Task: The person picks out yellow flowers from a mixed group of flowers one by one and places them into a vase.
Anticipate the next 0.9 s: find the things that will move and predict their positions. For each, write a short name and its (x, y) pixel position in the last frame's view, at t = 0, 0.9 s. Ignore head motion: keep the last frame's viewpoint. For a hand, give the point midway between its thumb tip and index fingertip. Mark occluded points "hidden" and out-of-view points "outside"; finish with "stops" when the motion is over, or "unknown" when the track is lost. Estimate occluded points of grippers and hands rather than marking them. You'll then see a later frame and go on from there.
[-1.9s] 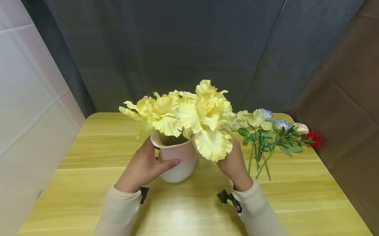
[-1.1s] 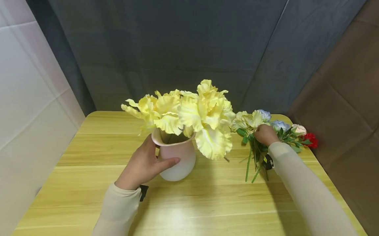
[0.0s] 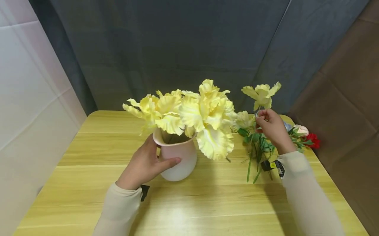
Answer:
yellow flower: (261, 98) (279, 95)

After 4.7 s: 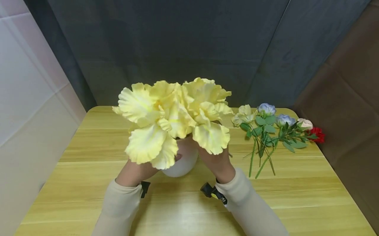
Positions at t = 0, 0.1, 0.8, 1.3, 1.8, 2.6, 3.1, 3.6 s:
yellow flower: (243, 117) (243, 117) (243, 117) (243, 117) (250, 116) (260, 98) (292, 89) (344, 98)
left hand: (169, 139) (170, 137) (170, 138) (170, 138) (170, 138) (167, 144) (166, 147) (167, 143)
right hand: (191, 128) (191, 131) (227, 130) (247, 133) (251, 133) (252, 119) (257, 113) (264, 114)

